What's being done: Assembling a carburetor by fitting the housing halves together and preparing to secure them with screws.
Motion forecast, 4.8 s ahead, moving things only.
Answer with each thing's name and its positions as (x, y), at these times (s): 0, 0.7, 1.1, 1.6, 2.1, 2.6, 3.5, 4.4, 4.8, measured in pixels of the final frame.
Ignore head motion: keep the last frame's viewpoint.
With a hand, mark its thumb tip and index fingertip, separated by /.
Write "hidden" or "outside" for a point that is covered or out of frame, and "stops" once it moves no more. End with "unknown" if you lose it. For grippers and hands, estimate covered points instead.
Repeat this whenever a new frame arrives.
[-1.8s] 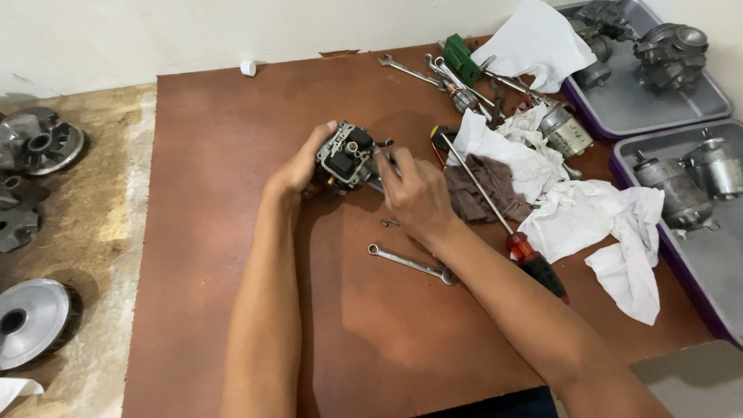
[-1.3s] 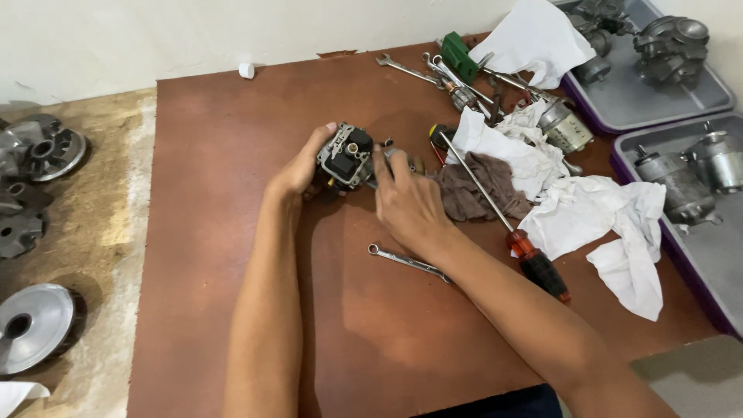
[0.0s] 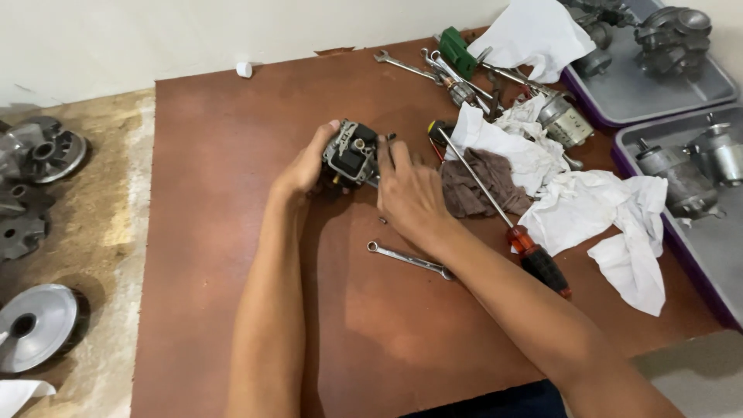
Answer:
carburetor body with black floats: (351, 156) (351, 156) (355, 159) (347, 154) (340, 154) (340, 166) (337, 174) stops
flat metal scraper blade: hidden hidden hidden hidden hidden hidden hidden (397, 134) (403, 157)
left hand: (352, 117)/(353, 150) (356, 117)/(353, 155) (356, 120)/(349, 158) (339, 119)/(346, 156) (330, 110)/(345, 149) (342, 118)/(343, 152) (339, 144)/(341, 159) stops
right hand: (384, 170)/(378, 136) (383, 175)/(379, 146) (388, 173)/(384, 139) (390, 177)/(387, 140) (387, 170)/(372, 144) (396, 170)/(374, 149) (399, 174)/(375, 148) (401, 139)/(390, 120) (385, 168)/(383, 159)

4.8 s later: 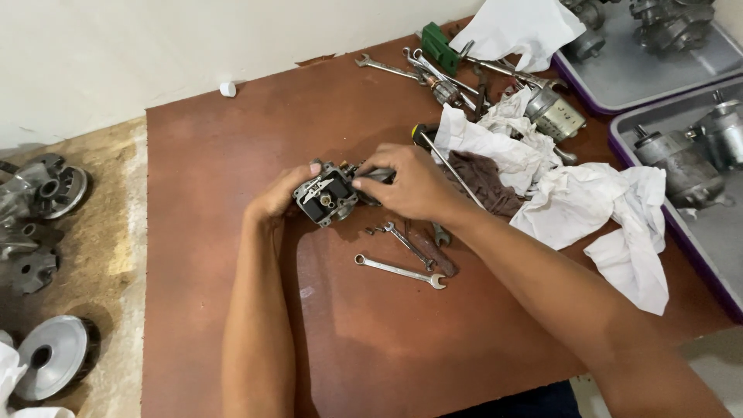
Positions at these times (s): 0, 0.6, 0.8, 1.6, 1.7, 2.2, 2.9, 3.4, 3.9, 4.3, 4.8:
carburetor body with black floats: (325, 195) (327, 196) (329, 197) (338, 201) (338, 200) (339, 200) (345, 201) (346, 204) (350, 212) stops
flat metal scraper blade: (378, 174) (375, 180) (367, 168) (363, 162) (364, 161) (357, 162) (344, 162) hidden hidden hidden hidden
left hand: (320, 167)/(323, 173) (322, 166)/(326, 174) (324, 168)/(328, 175) (332, 170)/(334, 174) (328, 164)/(331, 174) (330, 169)/(334, 179) (331, 156)/(337, 178) (332, 159)/(335, 183) (340, 173)/(340, 183) stops
right hand: (362, 188)/(360, 178) (360, 192)/(358, 184) (347, 176)/(352, 174) (344, 174)/(349, 168) (345, 175)/(351, 167) (345, 177)/(340, 175) (339, 181)/(331, 175) (338, 187)/(340, 181) (350, 197)/(353, 191) (352, 197)/(353, 193) (353, 200)/(356, 197)

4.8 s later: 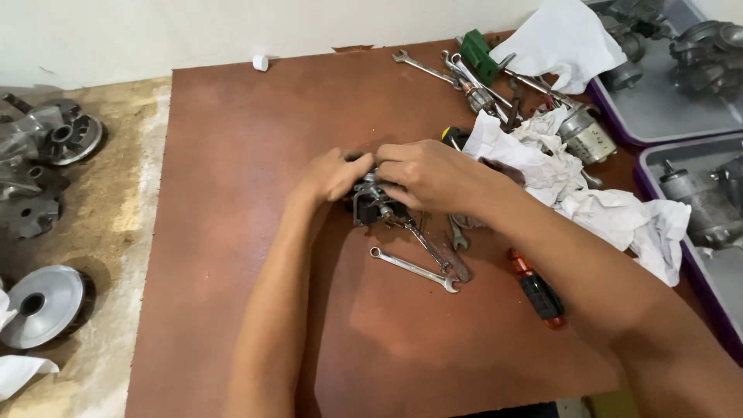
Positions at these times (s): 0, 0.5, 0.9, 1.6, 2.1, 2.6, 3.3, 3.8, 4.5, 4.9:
carburetor body with black floats: (374, 200) (367, 209) (369, 214) (376, 206) (381, 199) (378, 191) stops
flat metal scraper blade: hidden hidden hidden hidden (394, 174) (385, 260) hidden hidden hidden hidden
left hand: (376, 158)/(365, 167) (352, 181)/(350, 169) (360, 182)/(359, 178) (367, 165)/(365, 176) (388, 161)/(354, 173) (381, 156)/(357, 169) (380, 157)/(361, 168) stops
right hand: (388, 184)/(393, 182) (370, 191)/(363, 189) (364, 194)/(354, 189) (344, 204)/(356, 220) (378, 189)/(384, 179) (369, 258)/(362, 236) (360, 242)/(353, 220) (367, 247)/(356, 221) (373, 248)/(355, 216) (376, 252)/(357, 215)

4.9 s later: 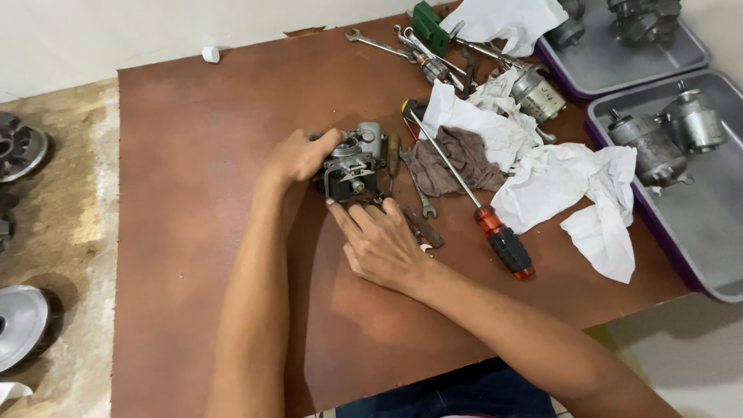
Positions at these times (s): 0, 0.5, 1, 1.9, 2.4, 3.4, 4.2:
carburetor body with black floats: (349, 174) (348, 175) (353, 171) (339, 164) (333, 150) (333, 150) (337, 146)
flat metal scraper blade: hidden hidden hidden (385, 253) (390, 217) stops
left hand: (342, 135)/(332, 152) (343, 137)/(329, 153) (352, 137)/(330, 156) (328, 140)/(320, 162) (307, 129)/(314, 156) (301, 131)/(307, 149) (308, 130)/(314, 145)
right hand: (351, 234)/(328, 199) (347, 241)/(326, 204) (336, 211)/(327, 197) (356, 208)/(363, 204) (355, 182)/(354, 169) (355, 182)/(359, 177) (354, 180)/(358, 175)

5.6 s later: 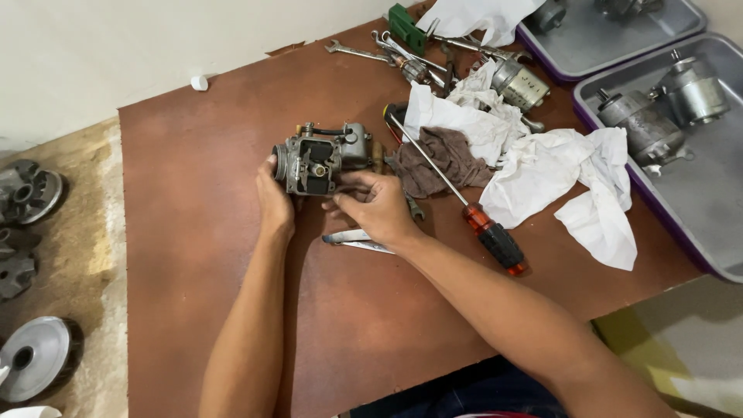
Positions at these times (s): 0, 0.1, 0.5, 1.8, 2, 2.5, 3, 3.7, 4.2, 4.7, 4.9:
left hand: (269, 150)/(274, 154) (270, 150)/(274, 154) (269, 153)/(275, 158) (272, 154)/(281, 160) (273, 148)/(281, 157) (281, 144)/(288, 145) (272, 144)/(285, 152) (257, 141)/(285, 164) (270, 140)/(292, 154) (271, 154)/(298, 144) (272, 135)/(302, 164)
right hand: (334, 198)/(333, 180) (331, 202)/(334, 181) (333, 198)/(330, 188) (340, 198)/(328, 157) (339, 196)/(330, 153) (332, 200)/(337, 151) (340, 194)/(345, 151) (328, 210)/(344, 130) (315, 200)/(324, 140) (310, 203)/(322, 147) (312, 203)/(326, 149)

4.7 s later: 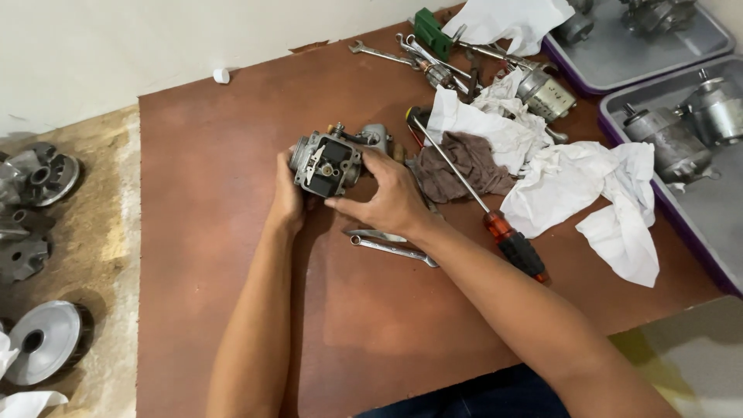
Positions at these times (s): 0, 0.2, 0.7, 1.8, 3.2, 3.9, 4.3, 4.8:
carburetor body with black floats: (327, 164) (329, 164) (335, 157) (346, 154) (325, 159) stops
left hand: (285, 152)/(312, 143) (289, 133)/(316, 163) (280, 139)/(323, 167) (285, 133)/(334, 165) (295, 135)/(311, 162) (298, 131)/(308, 161) (300, 130)/(311, 162) (302, 135)/(311, 160)
right hand: (325, 204)/(341, 149) (327, 205)/(344, 151) (333, 196)/(352, 154) (337, 185)/(361, 173) (348, 195)/(356, 165) (384, 159)/(383, 119) (378, 165)/(376, 119) (379, 149)/(399, 97)

